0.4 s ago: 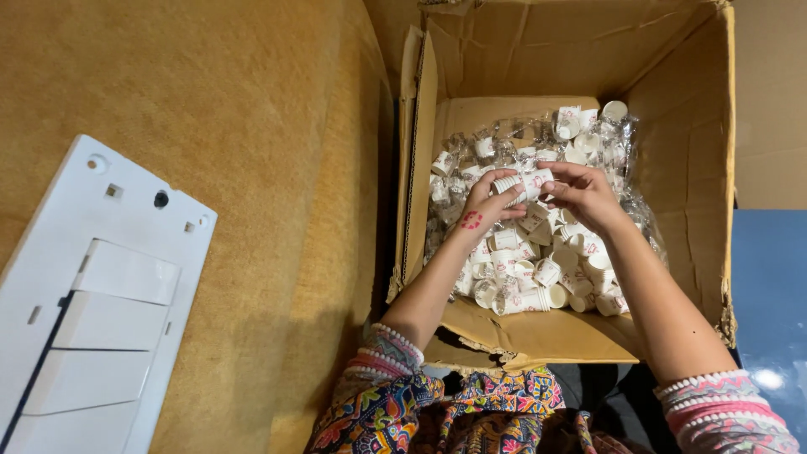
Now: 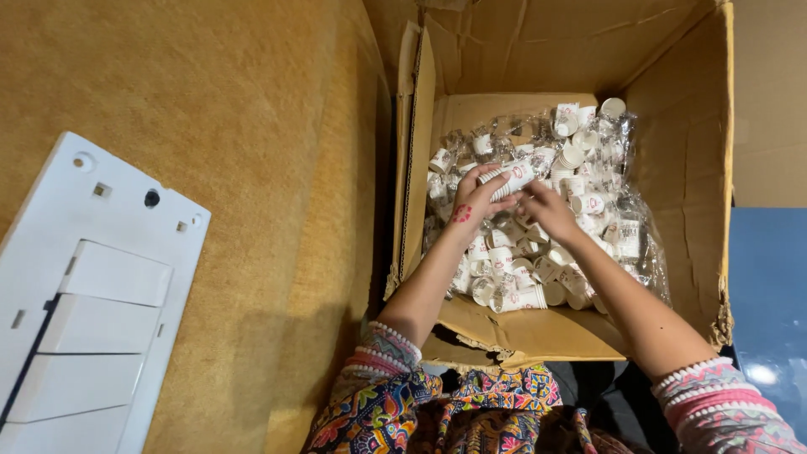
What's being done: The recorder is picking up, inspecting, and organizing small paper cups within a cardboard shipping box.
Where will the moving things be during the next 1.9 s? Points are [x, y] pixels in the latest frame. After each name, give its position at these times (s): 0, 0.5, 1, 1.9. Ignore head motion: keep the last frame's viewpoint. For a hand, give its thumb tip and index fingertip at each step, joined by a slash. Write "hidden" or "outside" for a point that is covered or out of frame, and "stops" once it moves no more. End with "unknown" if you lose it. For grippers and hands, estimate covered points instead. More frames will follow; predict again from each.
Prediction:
stack of white paper cups: [508, 179] [509, 189] [525, 206] [517, 189]
left hand: [508, 174]/[500, 169] [508, 184]/[502, 179] [522, 202]/[516, 197] [509, 186]/[515, 186]
right hand: [521, 196]/[519, 191] [523, 240]/[527, 221] [561, 169]/[556, 182] [532, 198]/[526, 160]

